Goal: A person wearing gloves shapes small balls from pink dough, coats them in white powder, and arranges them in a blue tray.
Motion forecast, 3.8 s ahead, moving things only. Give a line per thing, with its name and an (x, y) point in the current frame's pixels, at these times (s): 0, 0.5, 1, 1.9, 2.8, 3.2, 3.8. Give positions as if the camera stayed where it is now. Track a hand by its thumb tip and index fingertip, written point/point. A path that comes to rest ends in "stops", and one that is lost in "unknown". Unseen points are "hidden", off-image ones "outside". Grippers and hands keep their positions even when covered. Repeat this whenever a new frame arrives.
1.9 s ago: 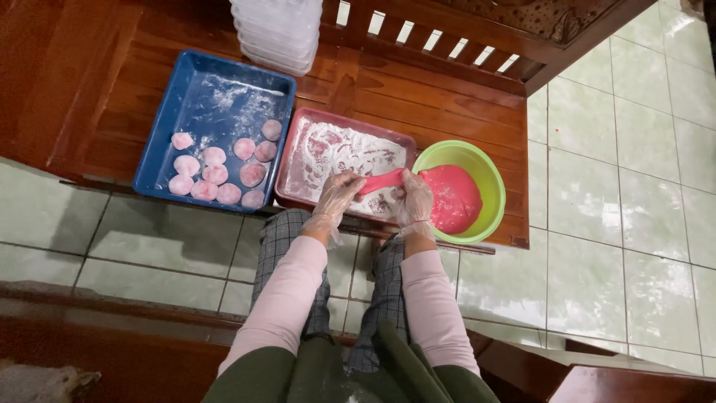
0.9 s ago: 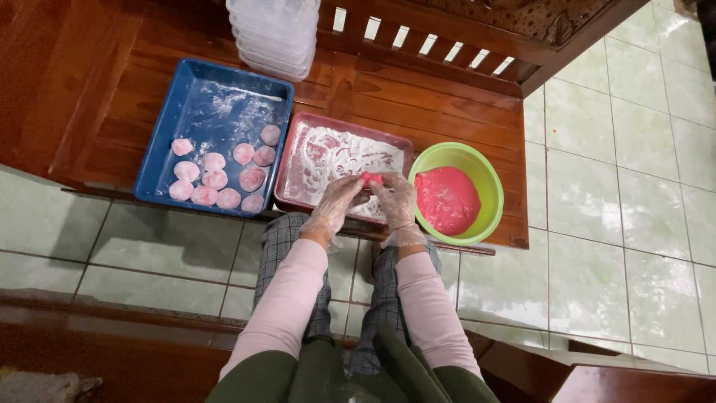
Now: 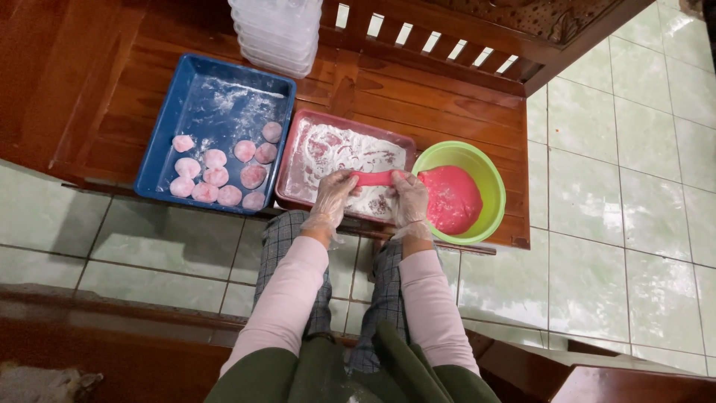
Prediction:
left hand: (359, 176)/(358, 174) (365, 177)/(362, 174) (375, 180)/(368, 178) (361, 173)/(364, 179) (368, 175)/(367, 176) (373, 173)/(373, 175) (377, 174)/(374, 186)
right hand: (394, 171)/(395, 174) (394, 174)/(394, 166) (364, 192)/(377, 165) (376, 175)/(379, 174) (382, 178)/(379, 167) (363, 188)/(381, 164) (365, 180)/(373, 181)

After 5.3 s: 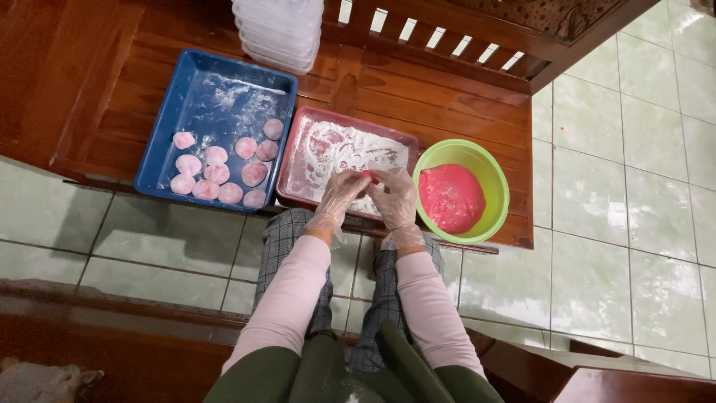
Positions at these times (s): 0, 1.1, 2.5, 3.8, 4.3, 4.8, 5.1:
left hand: (375, 178)/(370, 176) (368, 172)/(368, 177) (372, 175)/(369, 178) (361, 169)/(362, 173) (369, 172)/(368, 176) (374, 177)/(374, 183) (364, 178)/(365, 182)
right hand: (365, 183)/(372, 171) (383, 171)/(379, 175) (365, 180)/(379, 163) (404, 169)/(404, 170) (369, 186)/(378, 167) (361, 186)/(365, 169) (356, 188)/(364, 175)

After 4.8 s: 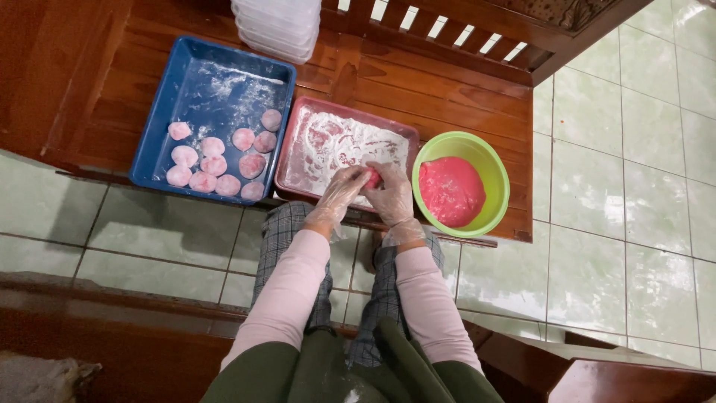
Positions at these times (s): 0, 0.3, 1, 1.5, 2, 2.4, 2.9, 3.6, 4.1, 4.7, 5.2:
left hand: (375, 171)/(375, 177) (364, 171)/(365, 175) (359, 165)/(365, 169) (364, 165)/(367, 169) (374, 168)/(368, 170) (374, 166)/(374, 179) (366, 169)/(361, 182) (354, 162)/(357, 173) (361, 177)/(363, 188) (376, 172)/(371, 174) (372, 172)/(371, 170)
right hand: (361, 179)/(366, 162) (356, 181)/(364, 168) (383, 163)/(386, 166) (388, 167)/(395, 158) (370, 174)/(376, 153) (359, 178)/(367, 163) (367, 174)/(372, 166) (398, 164)/(406, 171) (373, 177)/(368, 170) (374, 171)/(380, 161) (369, 177)/(373, 161)

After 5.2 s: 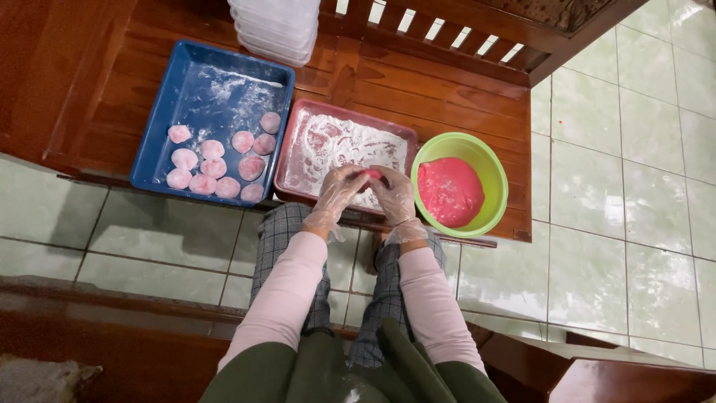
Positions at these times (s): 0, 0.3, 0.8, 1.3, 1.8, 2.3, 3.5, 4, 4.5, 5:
left hand: (370, 174)/(369, 172) (366, 173)/(364, 171) (356, 167)/(359, 169) (362, 167)/(359, 170) (370, 171)/(367, 166) (376, 171)/(371, 171) (364, 167)/(365, 171) (369, 170)/(367, 169) (377, 174)/(373, 179) (372, 178)/(372, 179)
right hand: (368, 179)/(372, 163) (369, 176)/(373, 167) (397, 166)/(399, 163) (378, 176)/(384, 157) (369, 176)/(387, 153) (363, 176)/(369, 170) (390, 173)/(385, 163) (361, 182)/(384, 153) (373, 171)/(371, 166) (394, 165)/(396, 171)

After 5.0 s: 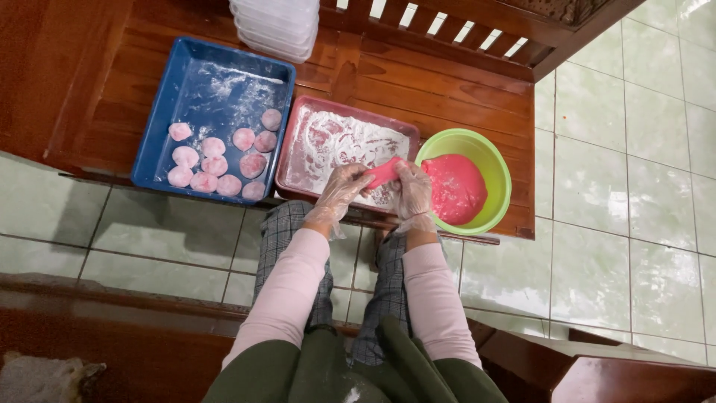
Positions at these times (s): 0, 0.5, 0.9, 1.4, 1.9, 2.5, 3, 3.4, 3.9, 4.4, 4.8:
small piece of pink dough: (383, 172) (387, 172) (369, 170) (378, 168) (367, 171) (374, 169) (374, 165) (368, 167) (357, 163) (379, 167) (368, 169)
left hand: (374, 175)/(374, 176) (376, 174)/(375, 176) (366, 165)/(365, 166) (377, 172)/(373, 161) (368, 170)/(368, 168) (361, 165)/(361, 164) (369, 168)/(367, 163) (382, 169)/(373, 165) (358, 159)/(361, 156) (362, 164)/(362, 148) (374, 174)/(372, 166)
right hand: (396, 162)/(399, 168) (403, 160)/(406, 166) (376, 167)/(377, 162) (377, 172)/(383, 162) (370, 173)/(372, 163) (388, 167)/(390, 162) (384, 172)/(388, 154) (369, 173)/(372, 154) (367, 174)/(380, 156) (379, 174)/(383, 159) (366, 173)/(368, 159)

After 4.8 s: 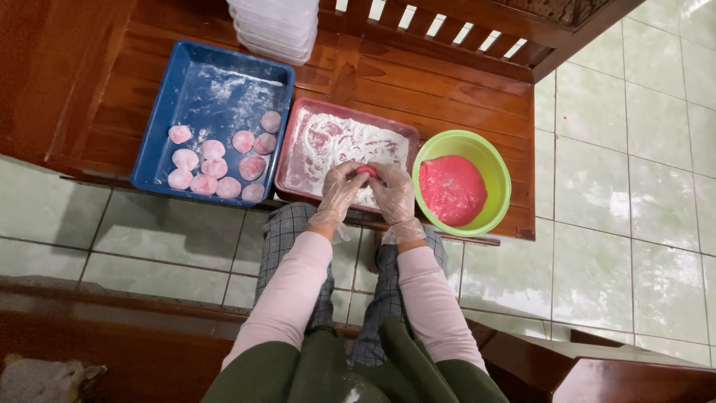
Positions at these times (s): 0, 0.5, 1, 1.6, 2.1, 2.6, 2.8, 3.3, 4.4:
left hand: (373, 176)/(371, 168) (359, 165)/(363, 168) (350, 161)/(352, 163) (364, 166)/(361, 168) (377, 171)/(369, 170) (374, 169)/(367, 154) (372, 173)/(368, 166) (350, 162)/(349, 163) (378, 168)/(370, 166)
right hand: (365, 175)/(367, 161) (381, 171)/(383, 165) (390, 171)/(394, 168) (379, 173)/(384, 157) (364, 178)/(376, 158) (368, 177)/(373, 165) (361, 174)/(368, 161) (382, 170)/(387, 167) (365, 175)/(376, 159)

